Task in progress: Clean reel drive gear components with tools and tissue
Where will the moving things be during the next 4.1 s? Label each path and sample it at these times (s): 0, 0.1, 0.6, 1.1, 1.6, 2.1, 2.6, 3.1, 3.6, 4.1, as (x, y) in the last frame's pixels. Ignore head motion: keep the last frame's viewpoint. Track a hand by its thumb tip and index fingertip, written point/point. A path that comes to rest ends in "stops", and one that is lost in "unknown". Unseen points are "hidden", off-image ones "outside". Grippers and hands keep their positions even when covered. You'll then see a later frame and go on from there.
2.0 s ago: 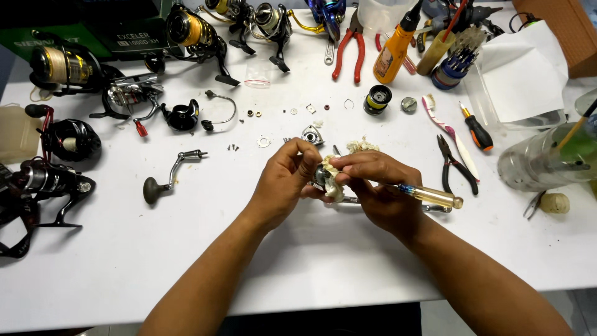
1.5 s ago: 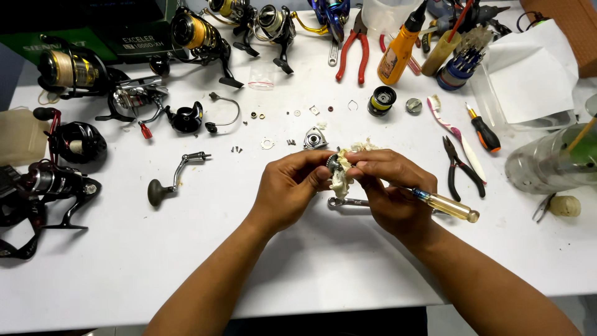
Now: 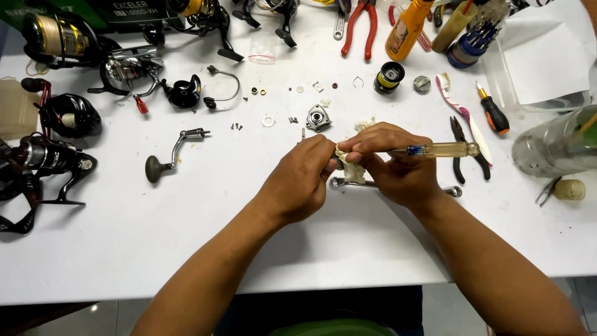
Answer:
round metal drive gear: (336, 161) (337, 161) (336, 147) (336, 159) (329, 147) (334, 129) (319, 122) (333, 133) (334, 140) (334, 143)
stained white tissue: (352, 168) (354, 169) (346, 166) (344, 165) (368, 146) (388, 124) (412, 149) (373, 150) (376, 131) (381, 130)
screwdriver with clear yellowish handle: (423, 150) (426, 149) (430, 157) (427, 164) (479, 118) (500, 96) (524, 70) (479, 156) (462, 184) (461, 191)
left hand: (332, 157)/(336, 165) (333, 156)/(336, 164) (336, 149)/(338, 154) (332, 149)/(336, 158) (320, 145)/(331, 147) (326, 143)/(331, 127) (306, 128)/(321, 123) (323, 132)/(326, 139) (323, 141)/(326, 148) (324, 148)/(324, 145)
right hand: (345, 150)/(353, 152) (345, 150)/(352, 153) (350, 146)/(358, 148) (348, 150)/(353, 151) (401, 117)/(402, 121) (458, 91)/(449, 94) (462, 94)/(458, 94) (387, 128)/(384, 118) (391, 120)/(399, 107) (400, 119)/(398, 108)

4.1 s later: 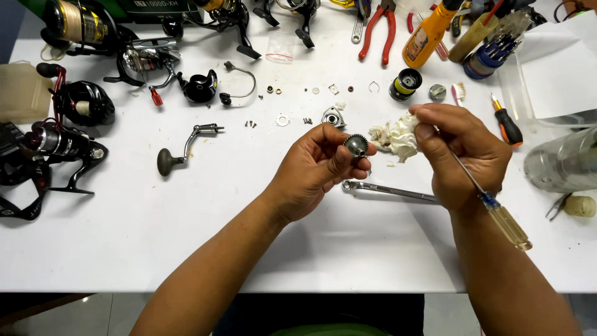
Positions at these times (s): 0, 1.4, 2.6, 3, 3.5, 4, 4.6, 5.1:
round metal drive gear: (355, 147) (353, 154) (356, 158) (368, 167) (368, 169) (364, 159) (362, 161) (362, 177)
stained white tissue: (403, 136) (449, 130) (371, 160) (382, 164) (381, 171) (416, 143) (384, 163) (370, 176)
screwdriver with clear yellowish handle: (489, 202) (424, 153) (447, 149) stops
left hand: (346, 151)/(344, 148) (366, 159)/(354, 140) (356, 161)/(360, 138) (365, 164)/(373, 158) (372, 167)/(374, 157) (363, 177)/(360, 143) (361, 167)/(366, 146) (361, 169)/(363, 176)
right hand: (423, 126)/(422, 116) (455, 129)/(448, 123) (367, 163)/(371, 144) (379, 161)/(377, 156) (372, 166)/(377, 155) (430, 129)/(427, 113) (379, 166)/(384, 150) (374, 176)/(374, 166)

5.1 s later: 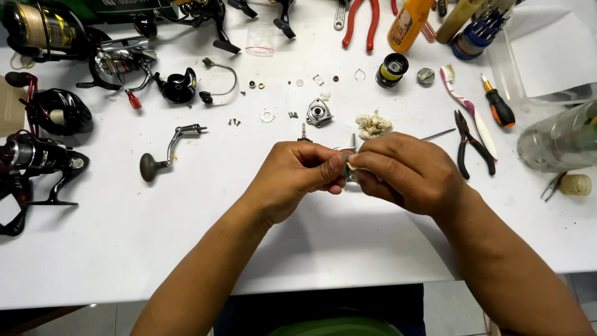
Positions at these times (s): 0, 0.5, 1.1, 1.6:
round metal drive gear: (346, 168) (352, 152) (348, 155) (348, 158)
stained white tissue: (353, 167) (384, 149) (379, 158) (362, 169)
left hand: (344, 160)/(348, 166) (347, 154)/(352, 140) (335, 154)/(357, 142) (352, 165)/(350, 153)
right hand: (356, 167)/(355, 156) (400, 129)/(386, 130) (380, 167)/(390, 145) (362, 167)/(361, 156)

